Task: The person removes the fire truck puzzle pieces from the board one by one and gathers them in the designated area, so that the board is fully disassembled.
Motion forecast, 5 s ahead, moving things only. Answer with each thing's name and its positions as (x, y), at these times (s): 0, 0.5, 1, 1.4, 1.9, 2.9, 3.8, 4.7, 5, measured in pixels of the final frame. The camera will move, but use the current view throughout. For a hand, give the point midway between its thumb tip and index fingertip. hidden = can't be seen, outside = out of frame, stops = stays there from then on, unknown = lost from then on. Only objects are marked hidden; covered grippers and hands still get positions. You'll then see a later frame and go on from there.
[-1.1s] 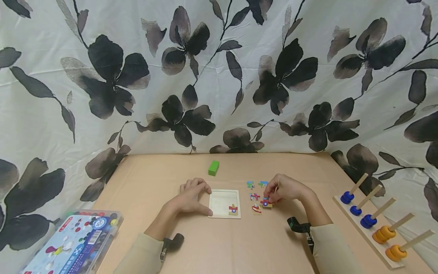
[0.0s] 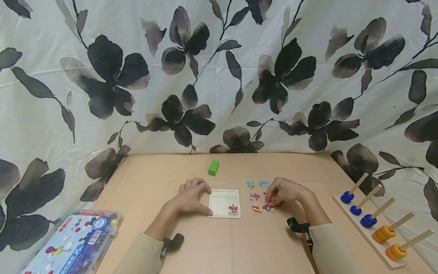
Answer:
right hand: (269, 205) (269, 206) (268, 207) (269, 207) (266, 203) (251, 196) (239, 201) (233, 210) (232, 211)

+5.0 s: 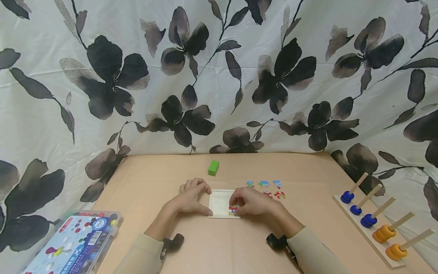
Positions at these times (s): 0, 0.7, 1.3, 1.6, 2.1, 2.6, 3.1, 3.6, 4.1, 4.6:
red and green corner puzzle piece with wheel: (233, 210) (234, 210) (233, 210) (233, 209) (233, 209) (234, 208) (248, 202) (257, 197) (267, 196) (273, 200)
right hand: (232, 211) (231, 213) (231, 212) (230, 212) (230, 210) (232, 209) (246, 202) (256, 197) (266, 197) (273, 198)

